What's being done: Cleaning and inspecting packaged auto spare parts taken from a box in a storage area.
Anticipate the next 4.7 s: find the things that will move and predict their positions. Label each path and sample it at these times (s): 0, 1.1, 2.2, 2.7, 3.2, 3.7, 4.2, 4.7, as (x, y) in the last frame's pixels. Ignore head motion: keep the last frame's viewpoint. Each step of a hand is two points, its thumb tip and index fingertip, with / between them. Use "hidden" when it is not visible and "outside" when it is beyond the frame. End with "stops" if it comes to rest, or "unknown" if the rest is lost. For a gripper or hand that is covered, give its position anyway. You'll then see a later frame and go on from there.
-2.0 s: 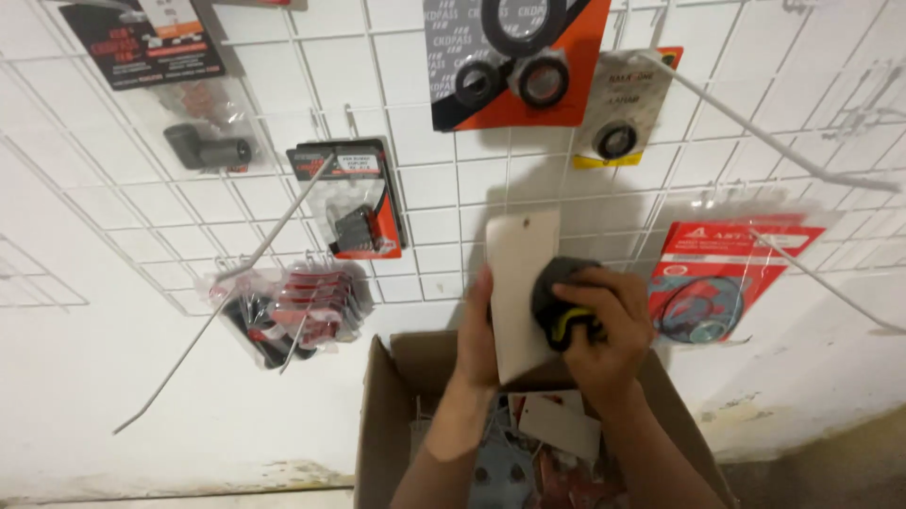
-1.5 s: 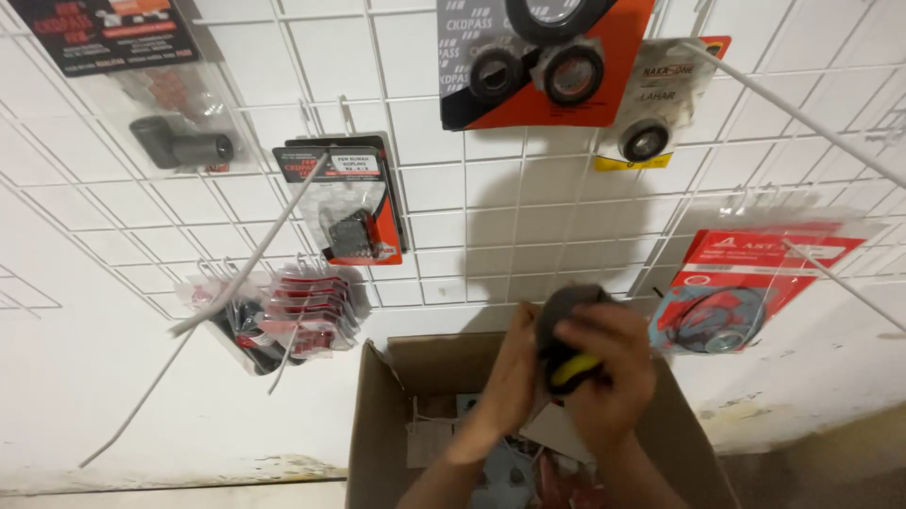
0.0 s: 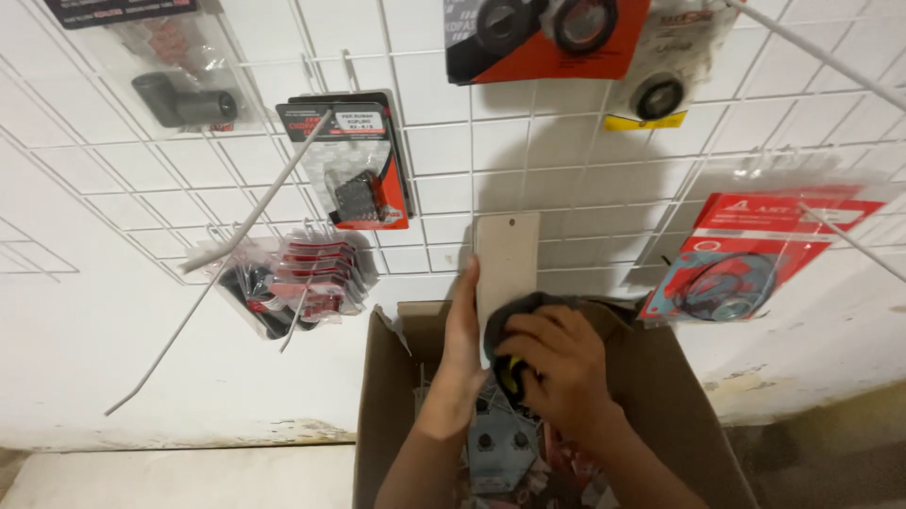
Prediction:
white-backed spare part package: (507, 283) (472, 284) (518, 301) (530, 301) (550, 327) (504, 297) (499, 299) (465, 287)
dark grey and yellow cloth: (518, 346) (528, 358) (561, 311) (539, 339) (598, 299) (553, 320) (544, 319) (499, 375)
left hand: (468, 268)/(487, 257) (425, 285)/(461, 251) (474, 286)/(513, 283) (483, 301)/(523, 294) (534, 302)/(561, 300) (449, 286)/(479, 274) (458, 275)/(485, 264) (450, 284)/(467, 266)
right hand: (523, 364)/(504, 351) (540, 372)/(517, 345) (573, 323)/(545, 298) (557, 343)/(521, 325) (594, 285)/(586, 277) (561, 311)/(532, 306) (552, 321)/(525, 310) (514, 390)/(490, 368)

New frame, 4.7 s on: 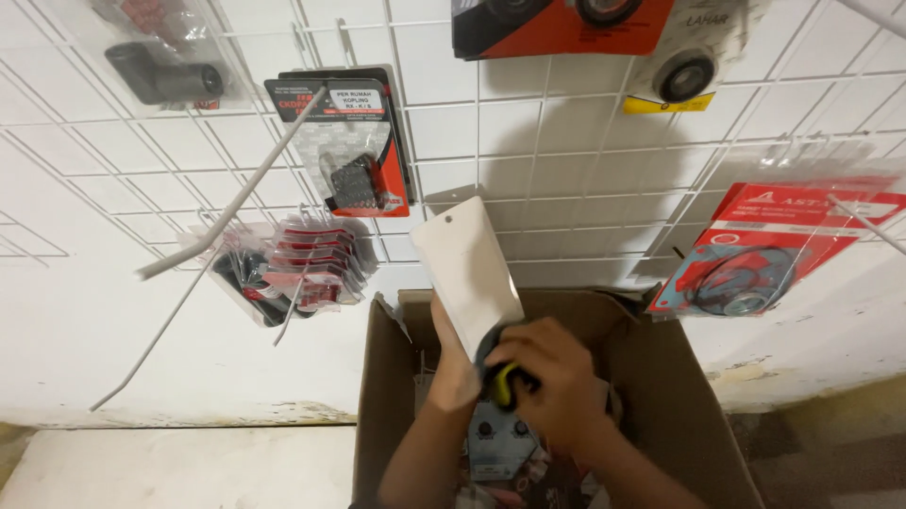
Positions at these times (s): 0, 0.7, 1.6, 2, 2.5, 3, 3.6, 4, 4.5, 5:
white-backed spare part package: (470, 274) (483, 281) (517, 288) (543, 315) (532, 310) (512, 293) (480, 278) (459, 277) (460, 281) (474, 279)
dark grey and yellow cloth: (504, 368) (530, 338) (516, 360) (591, 281) (574, 288) (556, 300) (535, 330) (522, 363) (510, 369) (508, 371)
left hand: (454, 270)/(473, 252) (495, 288)/(499, 257) (488, 258)/(498, 254) (539, 279)/(559, 251) (523, 275)/(552, 275) (500, 290)/(508, 290) (489, 297)/(500, 296) (454, 339)/(466, 336) (447, 333)/(459, 329) (445, 336)/(461, 332)
right hand: (519, 383)/(495, 360) (538, 353)/(520, 326) (522, 338)/(496, 350) (603, 273)/(576, 266) (588, 292)/(562, 273) (567, 290)/(541, 291) (548, 317)/(520, 325) (538, 371)/(507, 350) (522, 376)/(498, 355) (516, 379)/(496, 356)

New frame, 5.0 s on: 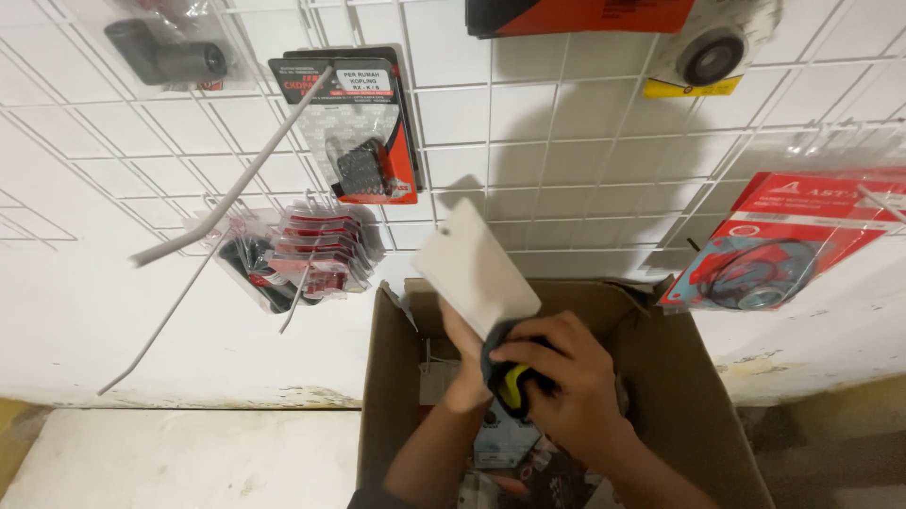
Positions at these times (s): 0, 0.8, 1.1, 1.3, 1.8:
white-backed spare part package: (477, 273) (519, 286) (548, 310) (551, 323) (555, 321)
dark grey and yellow cloth: (512, 370) (531, 359) (569, 293) (567, 307) (578, 305)
left hand: (447, 330)/(463, 326) (508, 294)/(529, 288) (514, 294)/(537, 288) (533, 279)/(565, 287) (549, 292)/(569, 271)
right hand: (520, 378)/(501, 355) (543, 369)/(514, 351) (578, 287)/(551, 282) (580, 302)/(553, 291) (581, 319)/(564, 288)

